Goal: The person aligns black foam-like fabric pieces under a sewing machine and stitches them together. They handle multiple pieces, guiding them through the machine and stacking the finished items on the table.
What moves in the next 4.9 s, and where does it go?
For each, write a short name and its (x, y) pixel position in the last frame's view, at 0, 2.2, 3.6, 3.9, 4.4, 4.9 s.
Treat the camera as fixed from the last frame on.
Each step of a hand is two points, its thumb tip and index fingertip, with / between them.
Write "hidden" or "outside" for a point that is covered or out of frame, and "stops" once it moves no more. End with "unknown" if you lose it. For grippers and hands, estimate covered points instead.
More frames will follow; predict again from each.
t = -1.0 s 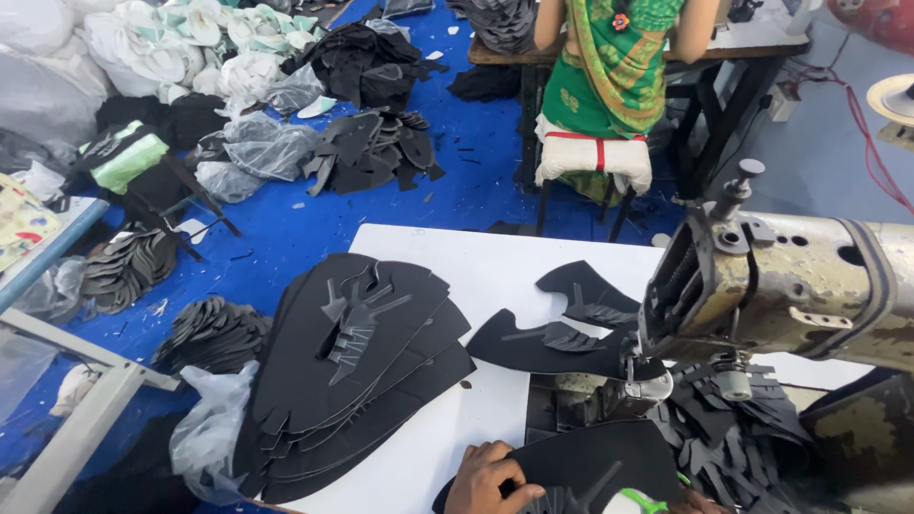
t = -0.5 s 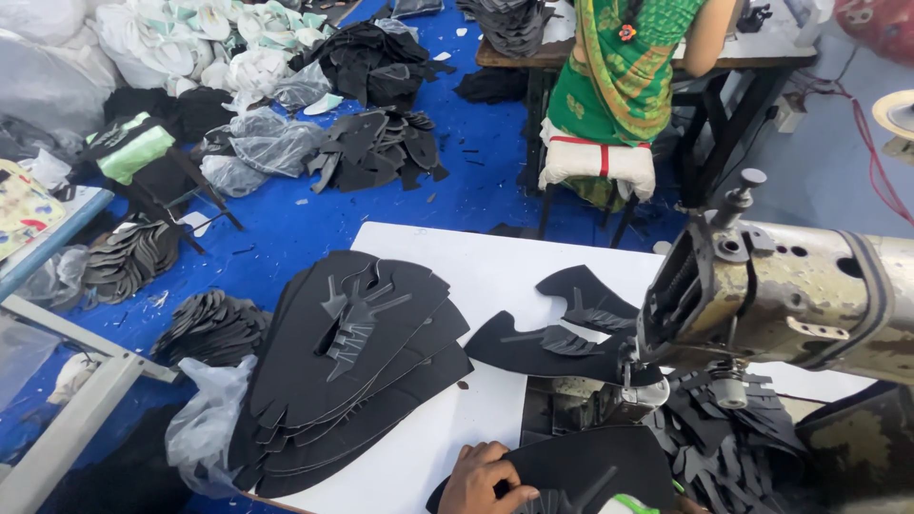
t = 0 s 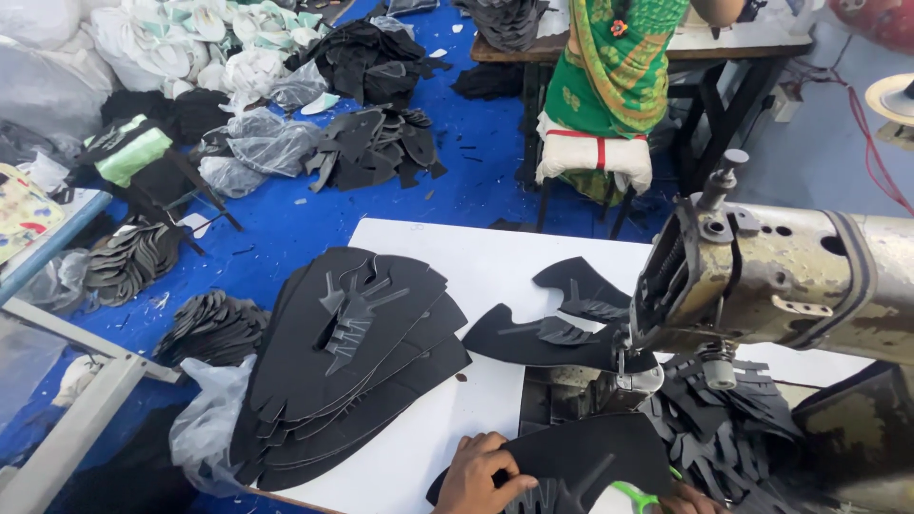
black fabric shoe upper: (578, 451) (658, 456) stops
grey slotted overlay piece: (557, 495) outside outside outside outside outside
left hand: (533, 484)/(508, 481) (619, 500)/(588, 501) (618, 496)/(578, 504) (616, 506)/(580, 505) outside outside

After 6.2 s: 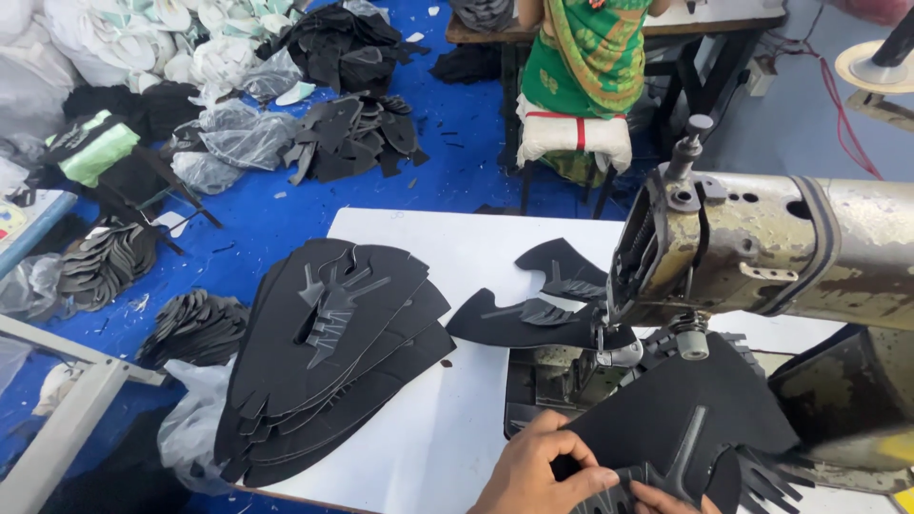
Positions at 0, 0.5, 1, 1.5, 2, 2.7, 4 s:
black fabric shoe upper: (657, 425) (660, 427) (654, 414) (629, 395) (628, 393) (631, 394) (624, 402)
grey slotted overlay piece: (631, 483) (638, 481) (629, 473) (616, 459) (616, 457) (618, 460) (604, 465)
left hand: (612, 479)/(586, 475) (620, 493)/(590, 483) (614, 475)/(588, 467) (602, 451)/(578, 445) (599, 450)/(574, 446) (603, 451)/(576, 449) (585, 451)/(563, 448)

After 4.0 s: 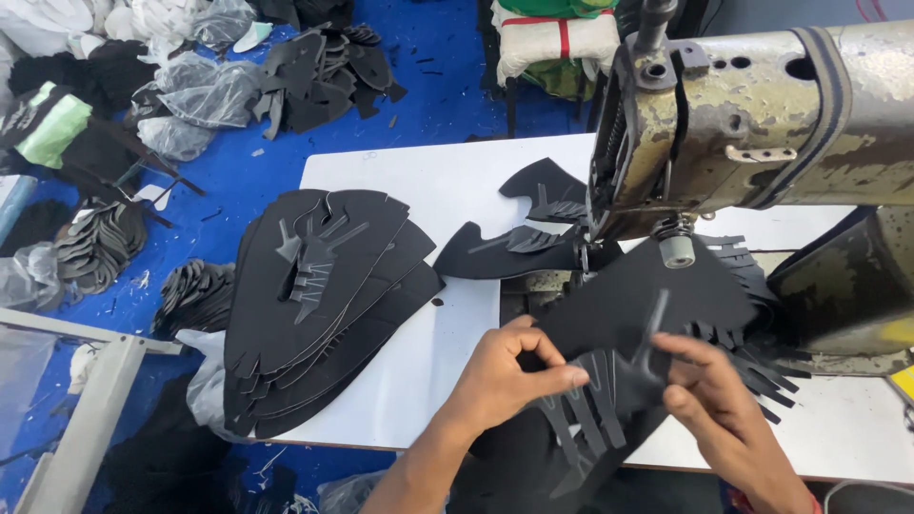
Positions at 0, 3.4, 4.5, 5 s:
black fabric shoe upper: (617, 326) (587, 359) (594, 351) (609, 349)
grey slotted overlay piece: (603, 390) (573, 410) (580, 413) (598, 412)
left hand: (579, 380)/(557, 379) (548, 411)/(527, 415) (553, 411)/(533, 409) (572, 407)/(553, 402)

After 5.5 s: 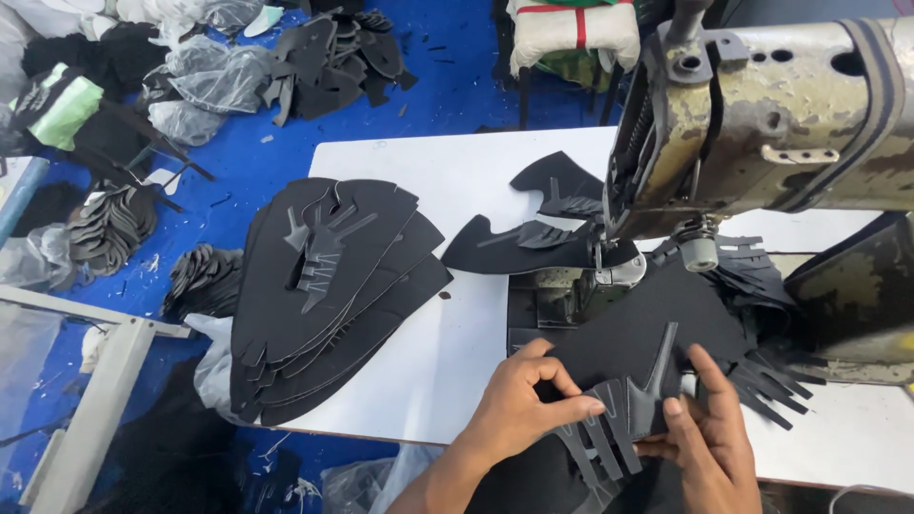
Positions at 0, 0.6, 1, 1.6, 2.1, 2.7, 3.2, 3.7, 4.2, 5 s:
black fabric shoe upper: (626, 354) (629, 351) (629, 354) (628, 354) (630, 353) (632, 345) (633, 338) (603, 307) (570, 296) (552, 310)
grey slotted overlay piece: (614, 417) (615, 414) (612, 415) (608, 413) (599, 415) (594, 410) (591, 401) (568, 351) (559, 315) (573, 278)
left hand: (598, 410)/(572, 405) (597, 410)/(573, 401) (596, 410)/(572, 399) (596, 409)/(571, 401) (597, 405)/(572, 400) (595, 385)/(581, 353) (598, 379)/(587, 353) (580, 320)/(581, 294) (574, 289)/(570, 266) (580, 251)/(585, 232)
right hand: (675, 401)/(693, 356) (667, 410)/(658, 382) (649, 421)/(653, 381) (630, 438)/(635, 422) (632, 435)/(623, 406) (633, 434)/(628, 404) (633, 426)/(623, 396) (607, 386)/(609, 356) (592, 344)/(594, 314) (611, 293)/(604, 283)

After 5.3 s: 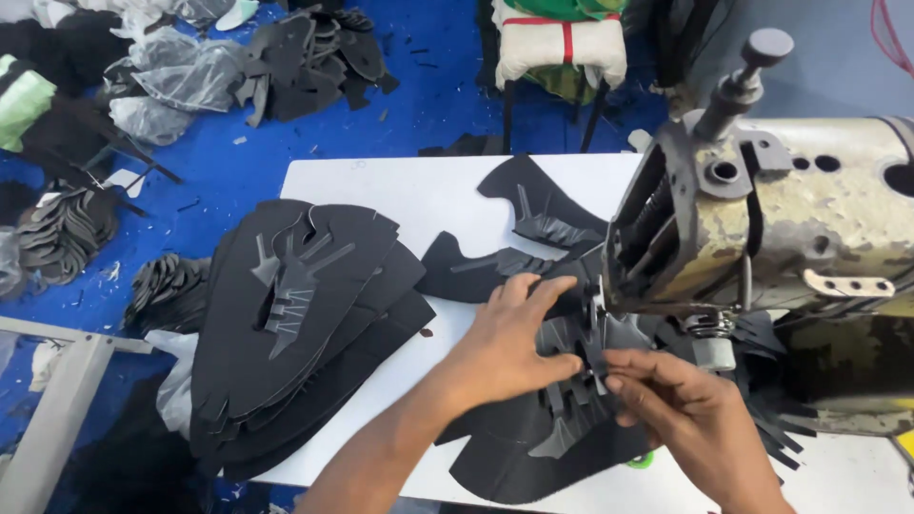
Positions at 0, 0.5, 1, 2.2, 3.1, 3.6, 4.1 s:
black fabric shoe upper: (543, 400) (538, 401) (532, 403) (540, 401) (541, 381) (546, 390) (549, 375)
grey slotted overlay piece: (583, 343) (572, 333) (570, 337) (577, 340) (569, 316) (571, 322) (569, 311)
left hand: (573, 362)/(567, 273) (572, 351)/(565, 287) (568, 342)/(566, 289) (589, 364)/(562, 289) (585, 351)/(555, 268) (590, 354)/(554, 273) (580, 334)/(551, 255)
right hand: (620, 383)/(610, 365) (610, 368)/(600, 334) (608, 378)/(601, 355) (624, 378)/(616, 346) (625, 346)/(619, 317) (626, 341)/(624, 317) (612, 465)/(558, 479)

